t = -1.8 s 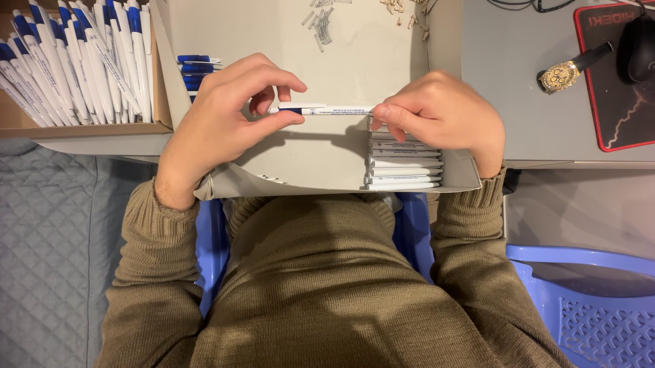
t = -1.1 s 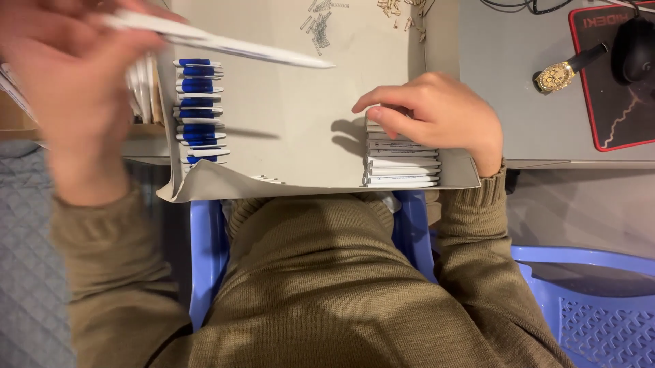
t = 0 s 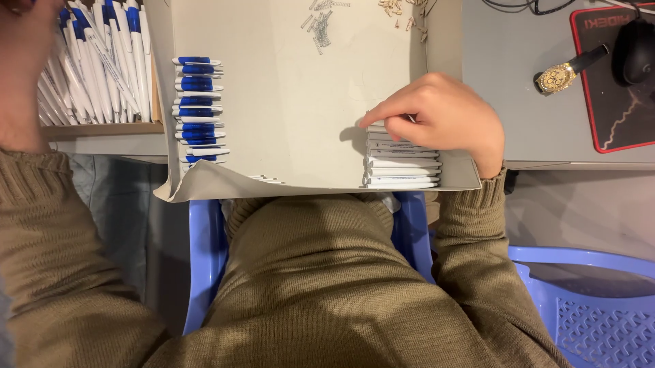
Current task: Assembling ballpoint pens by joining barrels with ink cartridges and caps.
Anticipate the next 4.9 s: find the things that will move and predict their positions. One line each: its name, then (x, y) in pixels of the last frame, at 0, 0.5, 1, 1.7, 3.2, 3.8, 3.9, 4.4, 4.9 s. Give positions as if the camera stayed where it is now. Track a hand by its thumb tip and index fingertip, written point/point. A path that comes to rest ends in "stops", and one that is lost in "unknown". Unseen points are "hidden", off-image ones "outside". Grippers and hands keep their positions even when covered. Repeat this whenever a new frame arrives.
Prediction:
left hand: outside/(48, 7) (221, 71)/(224, 76) (258, 178)/(249, 168) (257, 165)/(247, 171) (320, 56)/(306, 41) (312, 52)/(310, 46) (312, 56)/(308, 49) (335, 85)/(335, 65) (351, 124)/(348, 98)
right hand: (396, 112)/(361, 124) (397, 109)/(364, 119) (396, 108)/(373, 121) (392, 109)/(386, 118) (393, 97)/(390, 99) (391, 96)/(389, 99) (391, 97)/(390, 99) (395, 95)/(392, 99) (377, 110)/(379, 98)

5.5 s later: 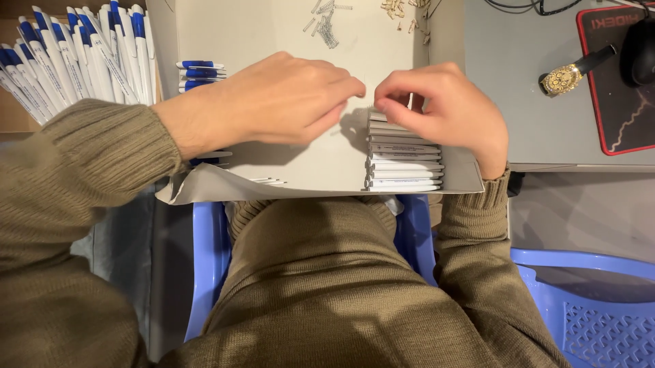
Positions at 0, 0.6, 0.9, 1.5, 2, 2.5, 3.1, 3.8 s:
thin white ink cartridge: hidden (341, 108) (345, 108) (337, 103) (329, 104) (338, 102) (340, 100) (340, 92)
small metal spring: (364, 106) (362, 101) (360, 106) (349, 102) (341, 102) (341, 103) (343, 100) hidden
white pen barrel: hidden hidden hidden hidden hidden (374, 115) (379, 105) (356, 94)
left hand: (345, 106)/(352, 99) (340, 121)/(309, 120) (342, 120)/(313, 118) (340, 122)/(344, 97) (333, 121)/(315, 101) (332, 100)/(303, 102) (326, 96)/(303, 96) (331, 90)/(315, 89)
right hand: (379, 104)/(378, 109) (379, 97)/(379, 101) (376, 105)/(374, 105) (376, 110)/(365, 104) (387, 122)/(372, 120) (384, 130)/(375, 128) (386, 138)/(372, 119) (374, 135)/(343, 102)

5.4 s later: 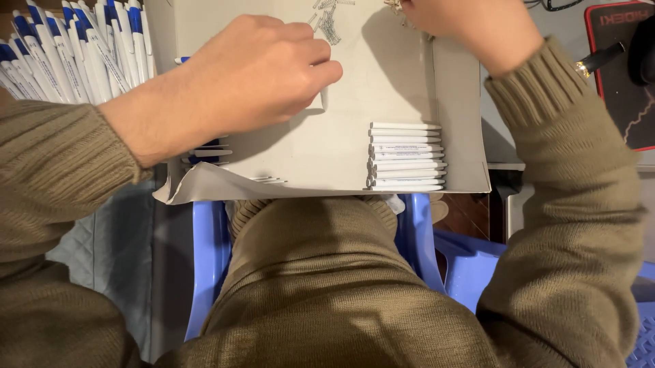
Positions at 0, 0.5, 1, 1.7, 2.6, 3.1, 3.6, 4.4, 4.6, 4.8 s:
white pen barrel: (323, 99) (329, 98) (330, 95) (332, 98) (328, 101) (329, 95) (330, 96) (351, 76) (354, 77) (356, 78)
small gold pen insert: hidden hidden hidden (340, 82) (332, 84) (333, 75) (331, 71) (326, 65) stops
blue pen cap with white clip: (198, 70) (198, 70) (198, 70) (198, 70) (198, 70) (198, 70) (204, 73) (286, 56) (291, 63) (295, 68)
left hand: (294, 69)/(295, 81) (294, 72)/(304, 83) (332, 86)/(331, 82) (334, 92)/(325, 88) (331, 92)/(320, 89) (214, 29)/(208, 25) (198, 72)/(200, 65) (292, 61)/(290, 47) (296, 69)/(293, 54) (303, 75)/(297, 60)

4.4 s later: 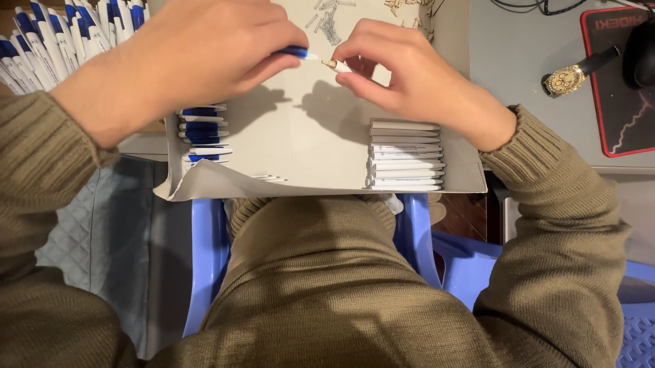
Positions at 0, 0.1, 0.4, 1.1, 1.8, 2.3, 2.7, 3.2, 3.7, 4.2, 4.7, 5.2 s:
white pen barrel: (353, 75) (355, 76) (358, 77) (363, 81) (364, 82) (366, 80) (365, 81) (369, 80) (348, 73) (344, 99) (349, 103) (350, 101)
blue pen cap with white clip: (292, 51) (297, 58) (301, 64) (316, 76) (312, 79) (315, 79) (320, 80) (325, 82) (274, 76) (279, 106) stops
left hand: (295, 60)/(292, 46) (299, 67)/(296, 53) (306, 74)/(300, 59) (319, 84)/(319, 74) (324, 92)/(324, 75) (329, 91)/(323, 66) (339, 92)/(316, 76) (333, 92)/(322, 91) (299, 85)/(304, 75) (300, 122)/(289, 101) (303, 117)/(279, 107) (293, 121)/(282, 105)
right hand: (338, 74)/(336, 64) (337, 75)/(335, 65) (336, 78)/(337, 69) (336, 83)/(334, 76) (338, 89)/(338, 77) (337, 87)/(353, 78) (336, 87)/(348, 80) (333, 91)/(352, 62) (361, 79)/(355, 59) (389, 97)/(380, 90) (379, 113)/(368, 84) (383, 101)/(378, 101)

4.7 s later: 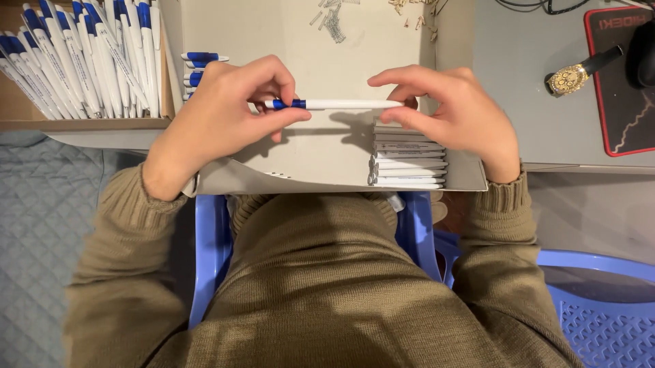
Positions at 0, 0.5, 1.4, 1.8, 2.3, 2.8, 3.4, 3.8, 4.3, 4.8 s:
left hand: (309, 118)/(285, 108) (299, 122)/(288, 106) (289, 118)/(297, 103) (293, 121)/(299, 107) (296, 122)/(300, 105) (298, 120)/(300, 108) (295, 115)/(303, 110) (298, 122)/(304, 108) (300, 128)/(306, 111) (293, 117)/(303, 113)
right hand: (384, 115)/(373, 85) (387, 103)/(382, 102) (382, 117)/(377, 115) (385, 113)/(381, 118) (385, 111)/(382, 123) (391, 106)/(399, 137) (386, 109)/(382, 112) (387, 107)/(389, 122) (391, 103)/(400, 135) (385, 109)/(389, 125)

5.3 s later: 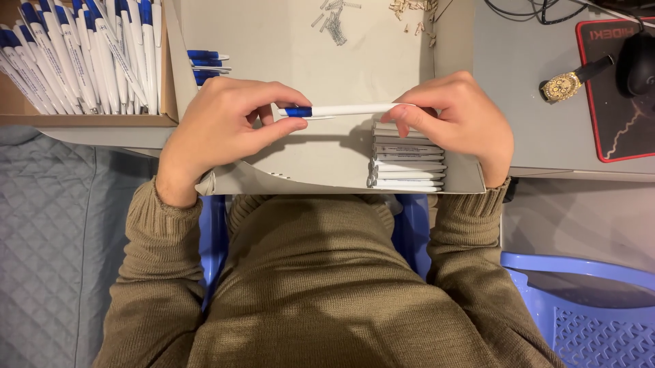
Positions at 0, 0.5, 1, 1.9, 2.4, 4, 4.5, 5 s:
right hand: (393, 108)/(400, 133) (393, 109)/(406, 141) (398, 106)/(402, 142) (386, 121)/(381, 120) (389, 119)/(381, 122) (385, 145)/(389, 142) (393, 146)/(398, 147) (398, 145)/(408, 148)

